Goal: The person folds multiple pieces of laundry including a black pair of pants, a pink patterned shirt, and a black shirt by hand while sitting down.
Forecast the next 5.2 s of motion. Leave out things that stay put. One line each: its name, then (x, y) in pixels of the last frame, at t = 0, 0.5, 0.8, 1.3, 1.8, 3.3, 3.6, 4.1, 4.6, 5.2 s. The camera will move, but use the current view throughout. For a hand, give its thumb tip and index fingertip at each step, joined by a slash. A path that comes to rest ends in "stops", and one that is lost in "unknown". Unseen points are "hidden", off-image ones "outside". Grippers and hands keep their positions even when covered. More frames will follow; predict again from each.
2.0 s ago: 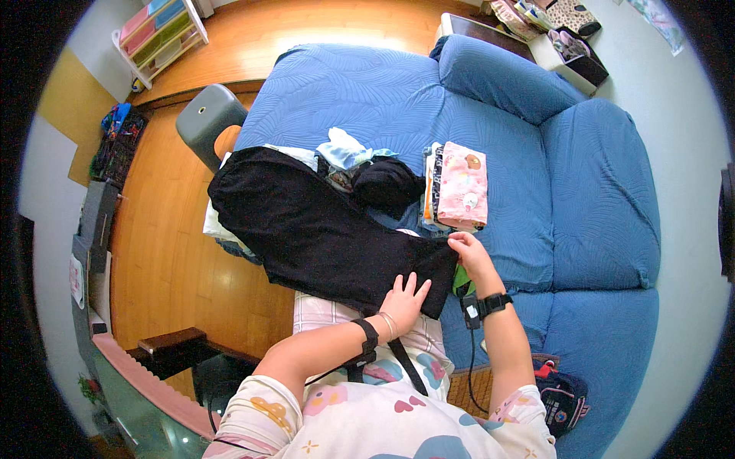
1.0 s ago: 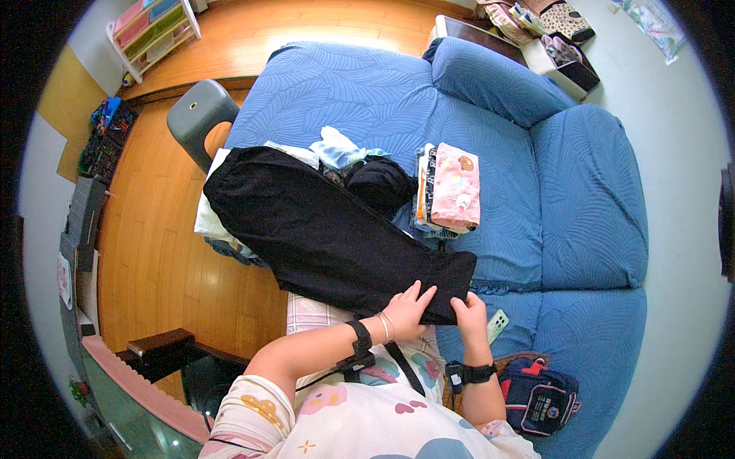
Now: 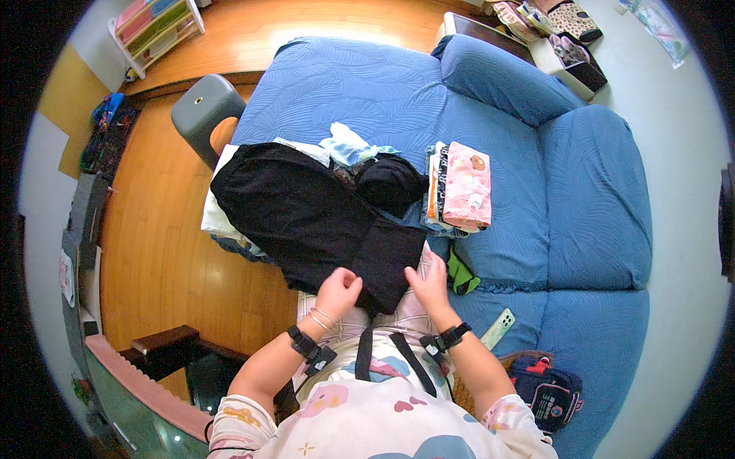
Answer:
black pants: (316, 227) (308, 224) (311, 219) (321, 228) (348, 272) (361, 271) (366, 274) (366, 270) (361, 272) (389, 270)
left hand: (357, 279)/(350, 279) (250, 211)/(232, 213) (229, 193)/(241, 194) (221, 185)/(234, 175) (244, 267)/(258, 257) (409, 302)/(404, 309) (418, 308)/(419, 312) (364, 296)/(367, 303) (287, 280)/(283, 268) (367, 312)/(375, 284)
right hand: (406, 271)/(427, 254) (394, 278)/(405, 273) (400, 266)/(404, 264) (450, 251)/(454, 244) (476, 278)/(479, 273) (447, 327)/(450, 320) (446, 333)/(455, 333) (409, 333)/(415, 306) (317, 284)/(318, 266) (391, 260)/(362, 258)

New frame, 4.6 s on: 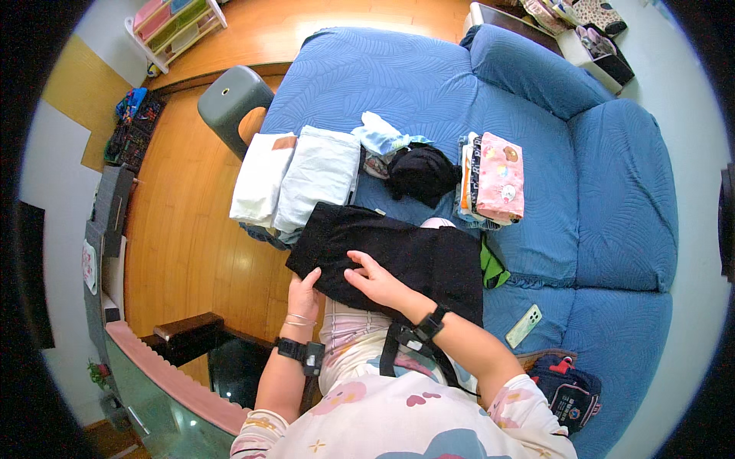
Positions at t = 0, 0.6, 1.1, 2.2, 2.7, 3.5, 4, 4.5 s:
black pants: (393, 262) (424, 261) (419, 270) (407, 275) (420, 271) (469, 260) (474, 263) (461, 293)
left hand: (317, 269)/(314, 256) (397, 302)/(406, 274) (368, 306)/(369, 279) (364, 314)/(371, 293) (368, 282)/(361, 281) (488, 299)/(475, 295) (476, 310)/(480, 301) (472, 271)/(469, 250)
right hand: (348, 273)/(349, 254) (424, 250)/(394, 247) (410, 284)/(422, 259) (381, 229)/(385, 215) (414, 293)/(419, 266) (446, 290)/(431, 281) (475, 306)/(463, 303) (464, 320)/(456, 324)

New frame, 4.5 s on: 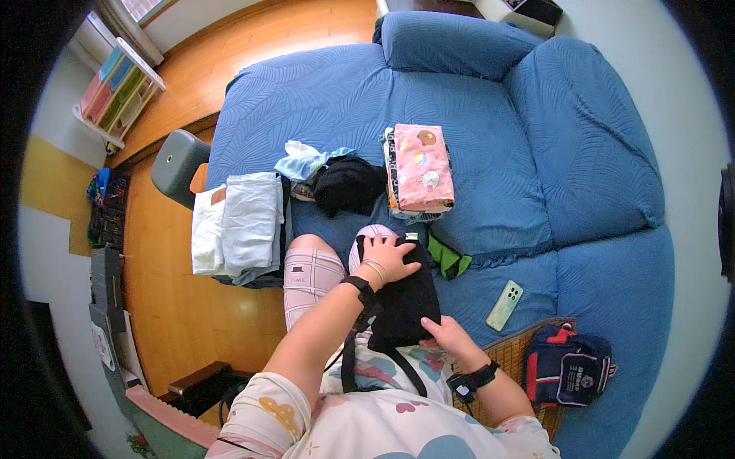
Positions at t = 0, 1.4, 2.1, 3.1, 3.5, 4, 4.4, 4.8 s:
black pants: (402, 296) (228, 230) (208, 218) (209, 229) stops
black shirt: (349, 185) (349, 185) (349, 185) (329, 188) (345, 246) (328, 224) (326, 251) (280, 213)
left hand: (419, 268)/(413, 248) (235, 235)/(226, 213) (231, 236)/(218, 221) (305, 250)/(301, 237) (319, 231)/(334, 223) (323, 259)/(328, 243) (291, 236)/(299, 228) (232, 210)/(244, 188)
right hand: (422, 320)/(419, 324) (272, 244)/(277, 223) (238, 245)/(245, 223) (346, 199)/(342, 185) (374, 312)/(371, 296) (367, 254)/(375, 221) (374, 225)/(376, 226) (353, 244)/(356, 229)

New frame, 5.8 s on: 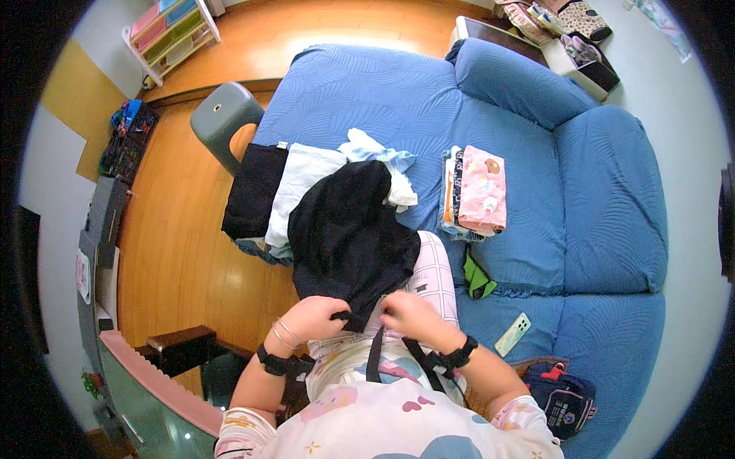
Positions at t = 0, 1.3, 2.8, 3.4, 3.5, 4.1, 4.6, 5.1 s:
black shirt: (350, 243) (367, 250) (369, 251) (367, 247) (367, 248) (365, 247) (368, 243) (368, 241)
left hand: (345, 325)/(347, 315) (376, 344)/(367, 338) (341, 304)/(339, 296) (333, 285)/(329, 284) (338, 297)/(336, 296) (361, 314)/(362, 295) (357, 309)/(354, 298) (349, 305)/(347, 298)
right hand: (386, 316)/(386, 305) (459, 297)/(460, 289) (397, 331)/(392, 318) (368, 300)/(374, 283) (365, 302)/(371, 288) (371, 292)/(369, 288) (446, 288)/(450, 284) (432, 291)/(437, 284)

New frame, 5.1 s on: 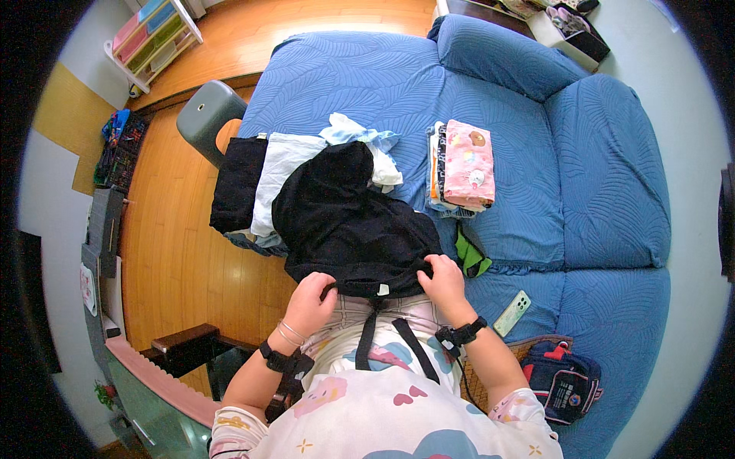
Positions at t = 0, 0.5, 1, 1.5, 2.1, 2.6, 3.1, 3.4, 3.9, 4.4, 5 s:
black shirt: (350, 224) (340, 212) (379, 46) (371, 20) (349, 94) (387, 41) (386, 166) (387, 193) (374, 221) (378, 170) (390, 168)
left hand: (334, 290)/(333, 283) (302, 246)/(304, 237) outside outside (221, 21)/(211, 27) outside (328, 123)/(327, 134) (375, 164)/(383, 174) (372, 170)/(380, 186) (349, 95)/(357, 114) (352, 83)/(362, 98)
right hand: (423, 272)/(428, 264) (447, 203)/(448, 192) outside outside outside outside (446, 96)/(446, 97) (387, 151)/(391, 146) (383, 204)/(377, 187) (404, 210)/(400, 203) (388, 208)/(409, 190)

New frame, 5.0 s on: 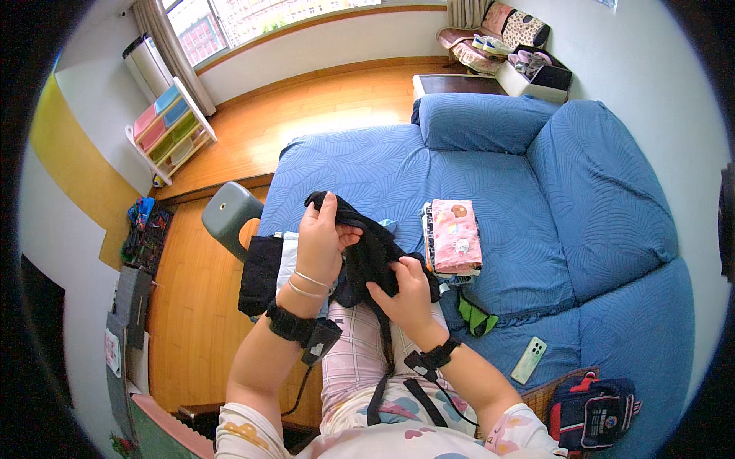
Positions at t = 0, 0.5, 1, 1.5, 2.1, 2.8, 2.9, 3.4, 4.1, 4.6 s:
black shirt: (370, 252) (361, 255) (345, 195) (315, 136) (332, 165) (349, 235) (357, 279) (364, 313) (351, 297) (356, 296)
left hand: (330, 194)/(339, 204) (311, 195)/(322, 204) (243, 133)/(249, 150) (196, 38)/(214, 54) (262, 75)/(246, 93) (278, 236)/(270, 224) (291, 306)/(285, 295) (334, 385)/(330, 372) (357, 381)/(351, 378) (356, 381)/(341, 359)
right hand: (377, 283)/(392, 267) (389, 276)/(391, 266) (436, 169)/(433, 159) (458, 82)/(481, 101) (452, 125)/(462, 118) (472, 259)/(475, 258) (452, 316)/(458, 317) (427, 380)/(429, 377) (352, 324)/(343, 317) (398, 320)/(397, 310)

